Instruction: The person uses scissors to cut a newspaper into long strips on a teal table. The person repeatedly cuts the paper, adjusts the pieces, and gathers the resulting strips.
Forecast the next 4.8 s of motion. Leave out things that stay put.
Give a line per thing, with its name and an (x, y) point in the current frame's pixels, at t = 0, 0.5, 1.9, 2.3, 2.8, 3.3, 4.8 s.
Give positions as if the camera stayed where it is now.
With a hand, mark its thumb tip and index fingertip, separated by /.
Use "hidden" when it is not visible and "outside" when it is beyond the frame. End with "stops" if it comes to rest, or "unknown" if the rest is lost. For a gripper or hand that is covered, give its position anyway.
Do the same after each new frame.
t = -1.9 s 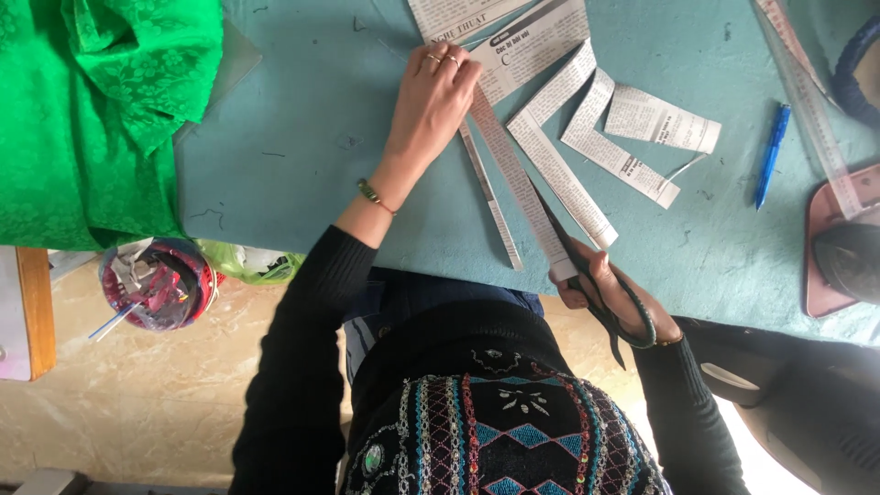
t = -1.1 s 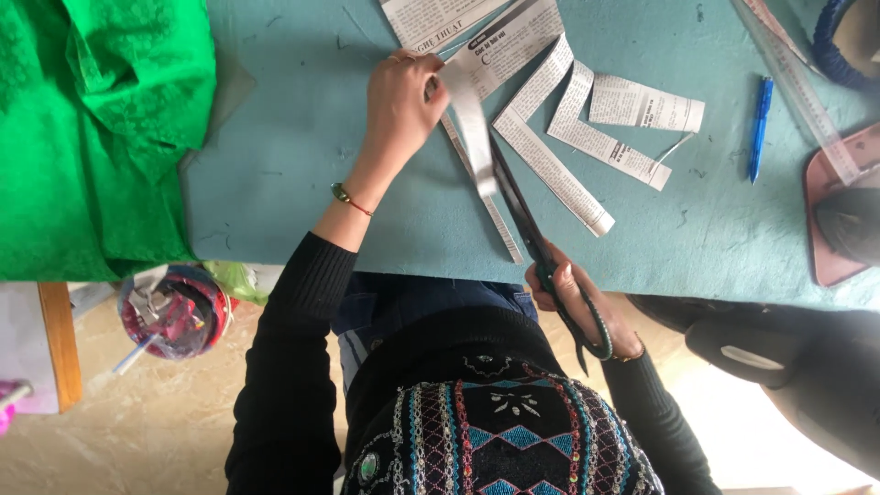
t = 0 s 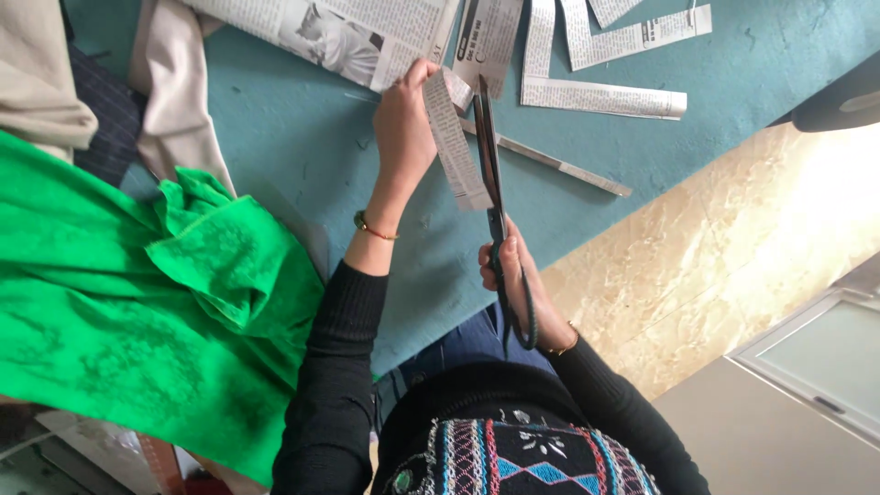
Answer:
large black scissors: (498, 224) (464, 209) (453, 200) (458, 189) (455, 176) (455, 174) (470, 161)
long folded newspaper strip: (451, 138) (441, 144) (451, 105) (372, 52) (366, 72) (366, 70) (331, 70)
left hand: (424, 84)/(439, 83) (448, 81)/(443, 91) (440, 92)/(440, 77) (446, 84)/(443, 72) (442, 89)/(440, 68) (439, 87)/(437, 67) outside
right hand: (510, 239)/(488, 207) (461, 231)/(448, 248) (451, 215)/(452, 187) (460, 203)/(458, 180) (458, 186)/(445, 168) (460, 184)/(444, 167) (476, 167)/(454, 171)

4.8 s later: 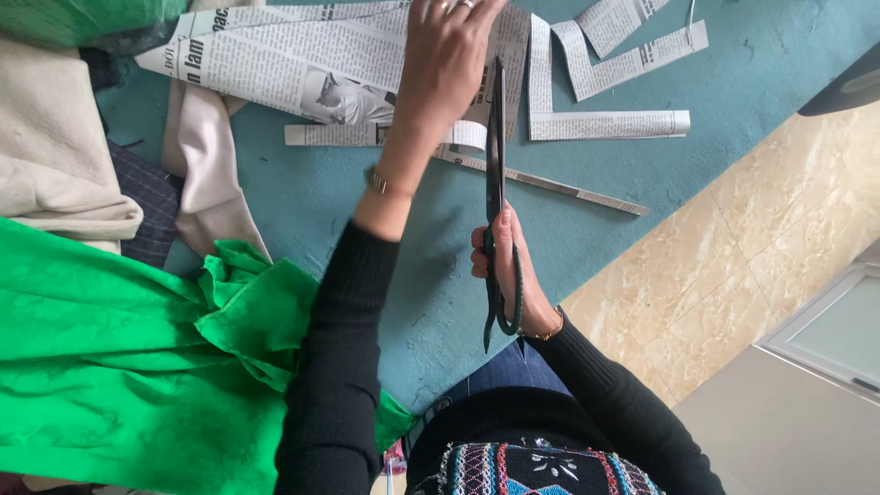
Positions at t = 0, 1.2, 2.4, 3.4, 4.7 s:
large black scissors: (495, 203) (482, 176) (484, 156) (485, 148) (722, 183)
left hand: (480, 26)/outside (485, 29)/outside (468, 19)/outside (473, 18)/outside (498, 11)/outside
right hand: (502, 210)/(479, 213) (490, 190)/(473, 203) (487, 167)/(477, 183) (486, 158)/(473, 165) (700, 207)/(714, 169)

